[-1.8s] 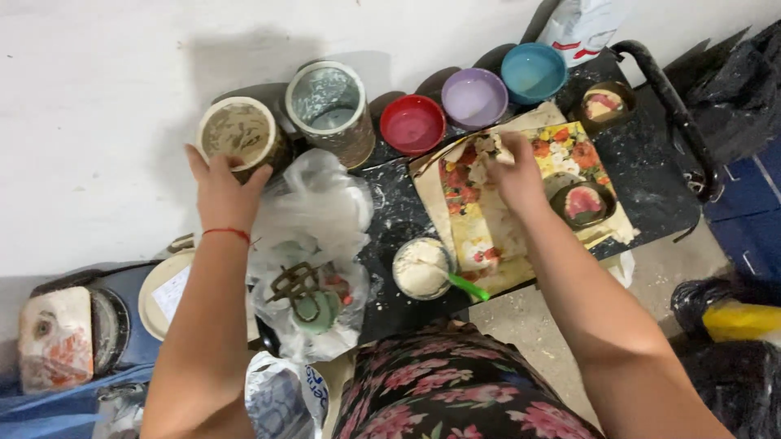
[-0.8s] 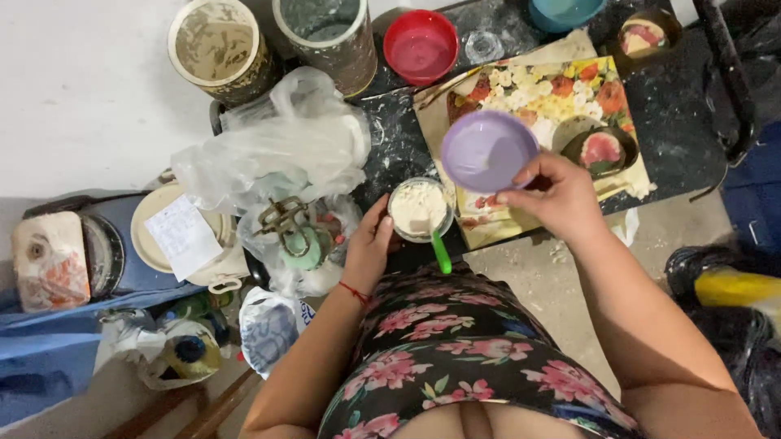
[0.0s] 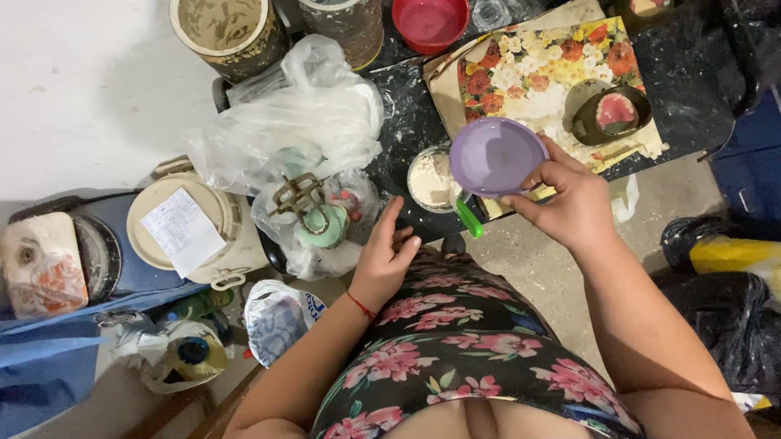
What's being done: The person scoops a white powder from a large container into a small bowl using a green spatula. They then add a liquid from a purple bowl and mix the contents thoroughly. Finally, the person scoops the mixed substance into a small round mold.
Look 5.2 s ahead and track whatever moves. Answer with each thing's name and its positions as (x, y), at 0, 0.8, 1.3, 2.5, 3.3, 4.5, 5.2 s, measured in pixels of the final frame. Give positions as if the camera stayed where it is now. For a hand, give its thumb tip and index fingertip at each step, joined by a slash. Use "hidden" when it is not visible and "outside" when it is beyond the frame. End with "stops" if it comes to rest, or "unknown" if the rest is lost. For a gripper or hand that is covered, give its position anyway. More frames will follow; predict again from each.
purple bowl: (498, 157) (497, 152) (497, 146) (498, 7) stops
green spatula: (465, 212) (465, 212) (465, 212) (465, 212) (477, 200) (466, 188) (459, 187)
left hand: (415, 238)/(399, 197) (422, 239)/(410, 208) (422, 235)/(413, 211) (420, 229)/(395, 195) (452, 222)/(420, 152) (450, 214)/(419, 156) (450, 213)/(421, 157)
right hand: (506, 199)/(523, 184) (508, 193)/(524, 181) (510, 188)/(526, 175) (481, 174)/(480, 152) (466, 208)/(458, 198) (454, 198)/(450, 189) (445, 198)/(439, 189)

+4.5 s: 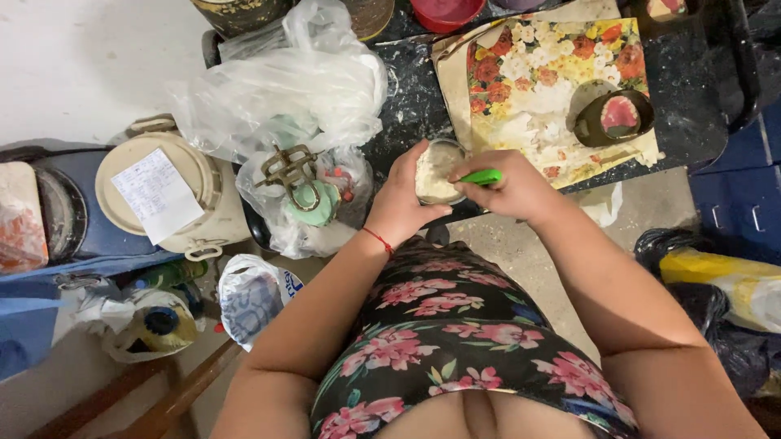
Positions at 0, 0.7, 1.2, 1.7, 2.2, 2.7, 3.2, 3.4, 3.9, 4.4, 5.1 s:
purple bowl: (519, 2) (519, 2) (519, 2) (519, 2) (519, 2) (519, 2) (519, 2) (519, 2) outside (513, 128) (502, 142)
green spatula: (471, 177) (462, 175) (458, 178) (460, 181) (456, 185) (457, 187) (467, 185) stops
left hand: (449, 203)/(424, 138) (450, 202)/(425, 140) (448, 201)/(423, 138) (448, 202)/(424, 138) (447, 201)/(422, 138) (448, 200)/(422, 139) (448, 203)/(425, 134) (445, 216)/(407, 141) (418, 243)/(391, 189) (429, 242)/(424, 199) (426, 248)/(426, 217)
right hand: (456, 186)/(453, 176) (447, 186)/(441, 176) (443, 186)/(439, 178) (444, 189)/(441, 180) (444, 195)/(440, 183) (443, 195)/(441, 184) (503, 121)/(475, 99) (521, 22)/outside (522, 36)/(551, 28) (505, 176)/(527, 157) (507, 185)/(526, 172)

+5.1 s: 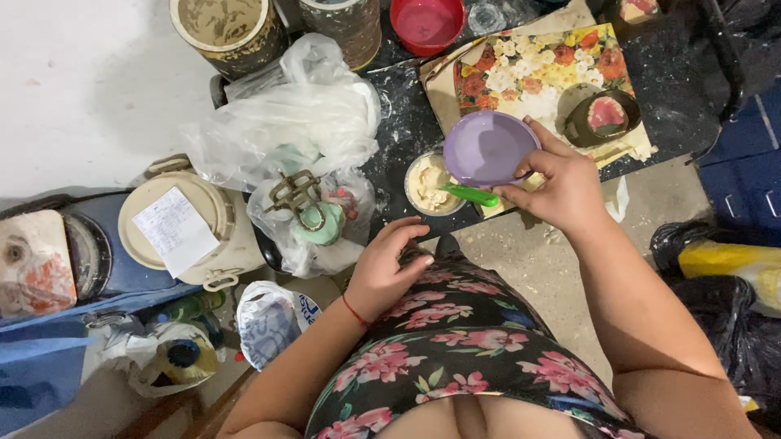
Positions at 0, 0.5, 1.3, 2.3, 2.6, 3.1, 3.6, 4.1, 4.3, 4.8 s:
purple bowl: (491, 149) (497, 138) outside (502, 5) stops
small clear mixing bowl: (436, 184) (436, 184) (436, 184) (440, 185) (439, 185) (438, 183) (438, 182) (440, 185) (441, 182) (504, 182)
green spatula: (464, 193) (464, 193) (464, 193) (474, 192) (459, 197) (466, 196) (462, 201) (473, 156) (482, 153) (486, 152)
left hand: (430, 256)/(427, 226) (430, 251)/(427, 224) (404, 254)/(394, 232) (453, 217)/(418, 152) (451, 216)/(417, 154) (449, 213)/(415, 154) (449, 211)/(417, 153) (447, 221)/(405, 155) (445, 219)/(417, 152) (480, 155)/(487, 144)
right hand: (502, 189)/(519, 175) (507, 178)/(523, 162) (490, 25)/(522, 17) (461, 200)/(455, 190) (451, 205)/(439, 199) (454, 206)/(447, 198) (452, 209)/(446, 200) (472, 152)/(471, 144) (485, 157)/(476, 151) (504, 130)/(499, 131)

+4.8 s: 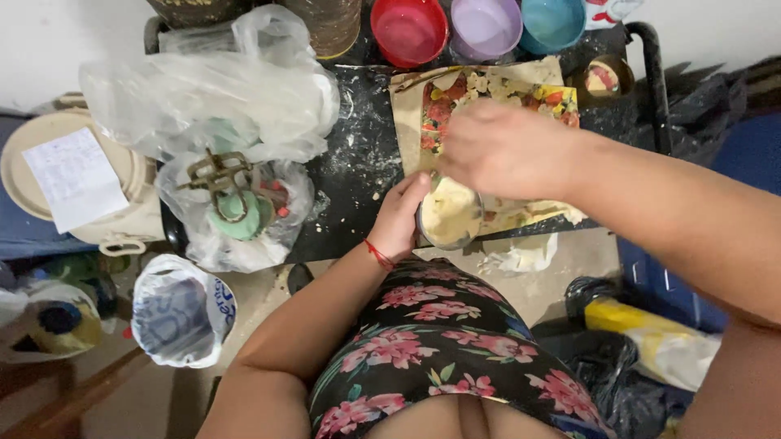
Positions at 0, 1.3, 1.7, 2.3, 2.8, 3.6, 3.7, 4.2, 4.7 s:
small clear mixing bowl: (449, 212) (448, 193) (476, 201) (529, 222) (538, 222) (547, 227) (537, 221) (550, 221) (558, 226)
green spatula: (436, 180) (473, 216) (498, 224) (574, 219) (584, 221) (600, 223) (584, 248) (597, 217) (600, 239)
left hand: (431, 180)/(441, 170) (423, 164)/(438, 154) (454, 169)/(466, 160) (499, 193)/(514, 186) (508, 195)/(526, 188) (519, 197)/(539, 192) (511, 192)/(529, 186) (521, 194)/(534, 189) (527, 190)/(545, 188)
right hand: (458, 162)/(453, 162) (489, 206)/(503, 217) (518, 221)/(526, 236) (580, 220)/(593, 234) (582, 237)/(597, 249) (602, 232)/(623, 243) (593, 245)/(615, 254) (600, 231)/(618, 236) (626, 249)/(612, 240)

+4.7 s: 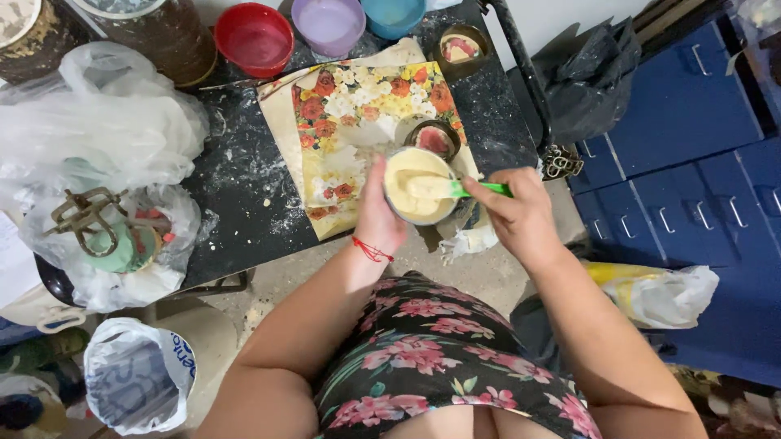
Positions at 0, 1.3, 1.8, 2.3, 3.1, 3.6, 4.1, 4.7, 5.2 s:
small clear mixing bowl: (420, 185) (433, 201) (418, 183) (419, 185) (443, 190) (458, 186) (470, 197) (447, 167) (411, 152)
green spatula: (461, 188) (439, 166) (443, 178) (450, 186) (464, 171) (483, 194) (502, 216) (492, 173) (492, 153)
left hand: (380, 158)/(407, 154) (416, 182)/(424, 161) (392, 165)/(394, 161) (384, 167)/(400, 147) (409, 170)/(421, 157) (429, 170)/(438, 156) (441, 181)/(448, 167) (409, 153)/(424, 139) (375, 131)/(400, 126)
right hand: (486, 191)/(468, 185) (467, 155)/(467, 154) (462, 192)/(478, 196) (462, 187)/(474, 199) (476, 175)/(488, 181) (495, 187)/(504, 195) (518, 198)/(531, 210) (507, 174)/(510, 165) (521, 153)/(505, 146)

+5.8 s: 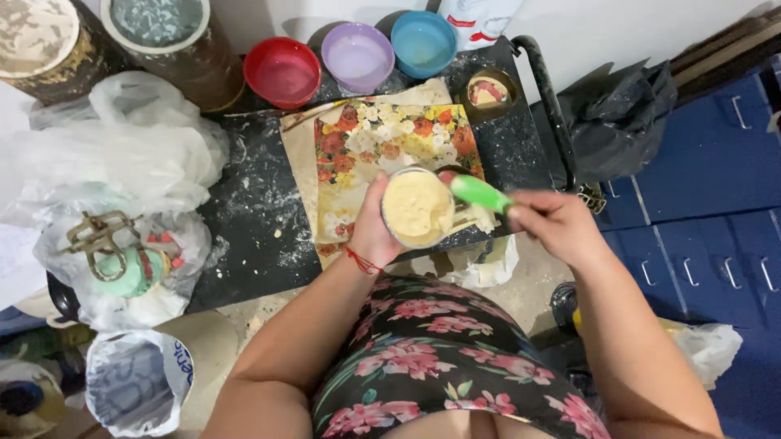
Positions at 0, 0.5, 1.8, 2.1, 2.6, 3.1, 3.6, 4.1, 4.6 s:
small clear mixing bowl: (417, 207) (437, 200) (466, 211) (444, 199) (441, 198) (437, 197) (446, 198) (445, 195) (453, 199)
green spatula: (476, 193) (486, 223) (476, 183) (465, 216) (465, 195) (453, 217) (475, 192) (494, 191) (485, 206)
left hand: (384, 166)/(425, 168) (393, 173)/(428, 167) (438, 191)/(444, 170) (412, 186)/(410, 165) (411, 186)/(414, 163) (400, 183)/(413, 162) (408, 181)/(421, 161) (403, 175)/(426, 161) (415, 177)/(430, 163)
right hand: (504, 213)/(500, 203) (501, 226)/(491, 212) (510, 171)/(513, 173) (480, 219)/(490, 212) (484, 197)/(498, 203) (481, 212)/(491, 219) (490, 191)/(501, 195) (529, 193)/(512, 189) (522, 210)/(517, 212)

